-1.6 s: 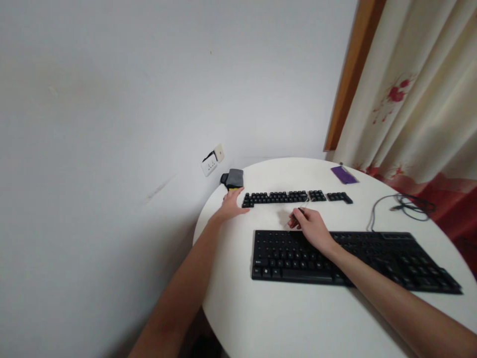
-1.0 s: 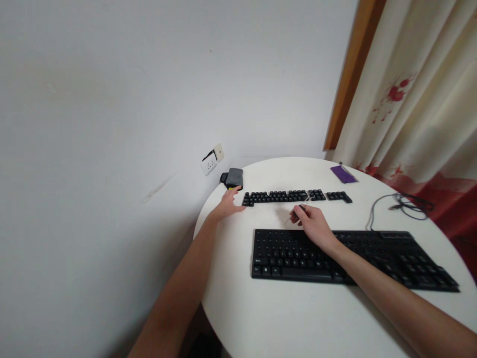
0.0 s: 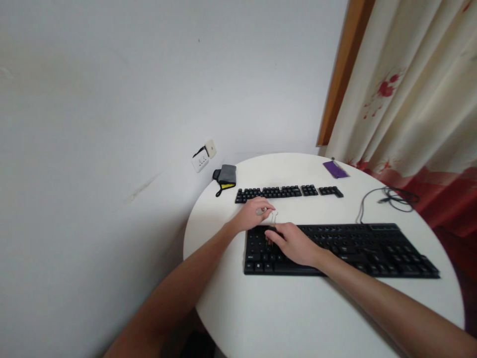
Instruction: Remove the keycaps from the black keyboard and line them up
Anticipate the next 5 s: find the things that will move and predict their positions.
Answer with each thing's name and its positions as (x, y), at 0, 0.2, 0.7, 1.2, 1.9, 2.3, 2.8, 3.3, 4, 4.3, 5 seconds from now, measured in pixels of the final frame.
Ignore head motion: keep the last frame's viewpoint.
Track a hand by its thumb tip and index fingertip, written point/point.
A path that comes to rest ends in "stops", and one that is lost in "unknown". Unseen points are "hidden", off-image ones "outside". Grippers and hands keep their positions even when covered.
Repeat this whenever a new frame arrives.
wire keycap puller: (272, 229) (275, 223) (298, 201) (297, 203) (297, 204) (296, 205) (296, 204) (295, 204) (294, 205) (291, 206) (275, 228)
black keycap: hidden (271, 246) (282, 213) (285, 214) (250, 202) stops
left hand: (272, 211)/(276, 212) (271, 209)/(276, 210) (285, 217)/(286, 213) (284, 220)/(291, 219) (252, 207)/(253, 204) (250, 204)/(249, 190) (249, 202)/(247, 185) (243, 203)/(242, 184) (248, 203)/(246, 184) (249, 200)/(246, 183) (276, 227)/(277, 230)
right hand: (267, 233)/(270, 245) (268, 225)/(270, 240) (292, 198)/(287, 209) (289, 201)/(286, 211) (290, 201)/(286, 212) (289, 201)/(286, 213) (288, 201)/(285, 213) (288, 202)/(285, 214) (286, 203)/(284, 215) (284, 205)/(281, 217) (272, 236)/(275, 243)

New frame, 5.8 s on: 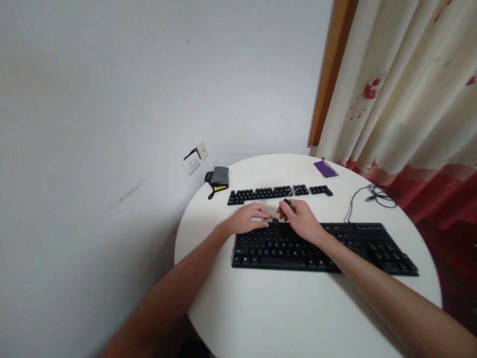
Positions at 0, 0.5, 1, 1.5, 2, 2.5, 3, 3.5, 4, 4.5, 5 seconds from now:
wire keycap puller: (286, 203) (285, 204) (287, 203) (288, 203) (288, 203) (288, 204) (287, 204) (287, 204) (287, 204) (290, 197) (280, 217)
black keycap: (275, 221) (271, 214) (276, 215) (248, 202) (248, 204) (246, 203) (247, 202) stops
left hand: (269, 226)/(273, 221) (273, 218)/(273, 211) (275, 220)/(280, 215) (251, 204)/(251, 201) (249, 207)/(248, 198) (248, 206)/(247, 202) (249, 206)/(248, 197) (247, 205)/(246, 192) (246, 204)/(244, 191) (250, 201)/(250, 194) (270, 222)/(269, 225)
right hand: (279, 202)/(278, 216) (278, 203)/(273, 210) (281, 201)/(277, 208) (281, 201)/(277, 210) (281, 201)/(277, 211) (281, 202)/(277, 212) (281, 202)/(277, 212) (280, 202)/(277, 212) (280, 202)/(277, 212) (284, 195)/(279, 205) (276, 218)/(278, 223)

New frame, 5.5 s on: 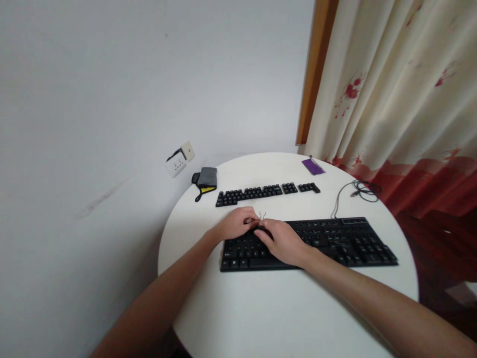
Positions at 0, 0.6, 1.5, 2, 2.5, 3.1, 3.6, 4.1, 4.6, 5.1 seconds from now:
wire keycap puller: (260, 228) (278, 207) (283, 204) (282, 207) (282, 207) (282, 208) (279, 210) (265, 232) (269, 224) (282, 206)
black keycap: hidden (267, 224) (267, 218) (241, 206) (240, 204) stops
left hand: (257, 223)/(259, 226) (261, 213)/(265, 212) (268, 219)/(269, 215) (244, 209)/(243, 205) (241, 207)/(240, 194) (240, 205)/(237, 190) (247, 209)/(249, 204) (261, 225)/(265, 225) (261, 225)/(264, 225) (269, 225)/(270, 219)
right hand: (257, 233)/(257, 236) (272, 207)/(271, 218) (278, 203)/(274, 214) (275, 206)/(272, 216) (275, 206)/(272, 217) (275, 207)/(271, 218) (273, 211)/(271, 223) (262, 239)/(268, 246) (264, 228)/(267, 239) (276, 207)/(274, 218)

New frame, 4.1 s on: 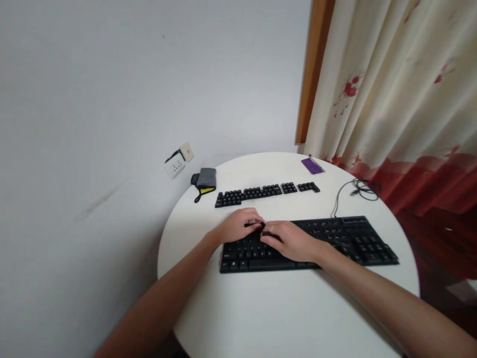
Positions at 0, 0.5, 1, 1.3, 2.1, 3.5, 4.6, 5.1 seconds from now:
wire keycap puller: (265, 232) (268, 224) (281, 206) (281, 206) (282, 206) (281, 208) (272, 225) (280, 208)
black keycap: hidden hidden (269, 222) (267, 220) (244, 203) stops
left hand: (260, 225)/(265, 225) (260, 225)/(264, 225) (268, 225)/(269, 219) (268, 224)/(270, 220) (247, 206)/(246, 203) (245, 205)/(242, 193) (264, 224)/(268, 227) (264, 219)/(270, 220)
right hand: (262, 239)/(267, 246) (264, 228)/(266, 239) (275, 206)/(273, 218) (275, 206)/(271, 215) (276, 205)/(273, 215) (274, 207)/(272, 218) (270, 231)/(273, 241) (274, 210)/(273, 222)

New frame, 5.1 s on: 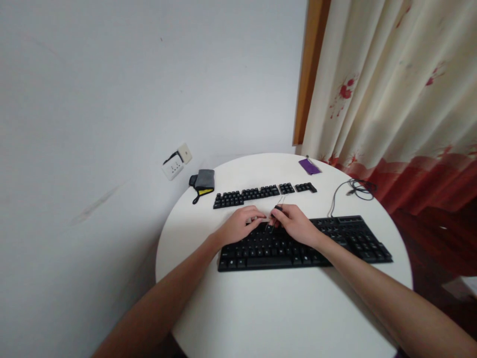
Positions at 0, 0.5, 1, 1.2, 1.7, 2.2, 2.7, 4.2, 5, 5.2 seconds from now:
wire keycap puller: (277, 209) (289, 197) (287, 201) (286, 201) (285, 203) (285, 203) (285, 203) (277, 215) (285, 201) (285, 201)
black keycap: (270, 228) (276, 210) (273, 214) (257, 204) (246, 204) (245, 201) (244, 200) (247, 201) (247, 201) hidden
left hand: (262, 219)/(267, 221) (278, 215)/(279, 209) (273, 217)/(276, 215) (260, 208)/(260, 205) (249, 208)/(248, 202) (247, 205)/(245, 191) (246, 204)/(244, 190) (270, 225)/(272, 225) (274, 220)/(280, 216) (271, 214)/(273, 209)
right hand: (271, 210)/(271, 223) (283, 196)/(280, 206) (281, 199)/(279, 211) (280, 200)/(278, 210) (278, 201)/(276, 212) (278, 202)/(276, 212) (277, 202)/(276, 213) (271, 218)/(275, 232) (278, 202)/(275, 212) (278, 201)/(276, 212)

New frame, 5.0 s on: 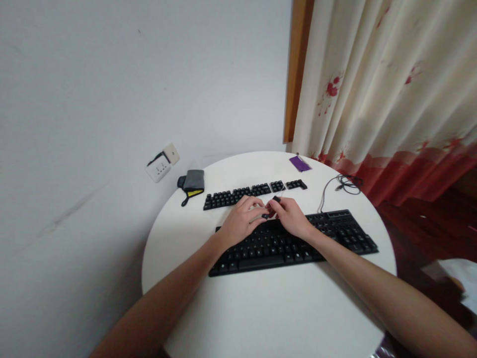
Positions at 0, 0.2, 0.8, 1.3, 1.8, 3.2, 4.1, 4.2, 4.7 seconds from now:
wire keycap puller: (276, 200) (276, 200) (276, 201) (276, 200) (277, 200) (274, 222) (277, 200) stops
black keycap: (265, 216) (263, 212) (243, 202) (241, 201) (240, 200) (241, 200) (241, 200) (241, 200) hidden
left hand: (265, 219)/(271, 215) (262, 213)/(264, 208) (246, 205)/(245, 204) (244, 204)/(243, 191) (243, 203)/(240, 188) (266, 231)/(269, 232) (267, 218)/(268, 214) (267, 219)/(267, 213) (267, 219)/(272, 215)
right hand: (269, 200)/(267, 211) (269, 200)/(267, 212) (270, 202)/(267, 212) (269, 200)/(268, 211) (270, 200)/(267, 210) (272, 232)/(277, 239) (270, 203)/(272, 214) (270, 201)/(270, 212) (270, 199)/(269, 208)

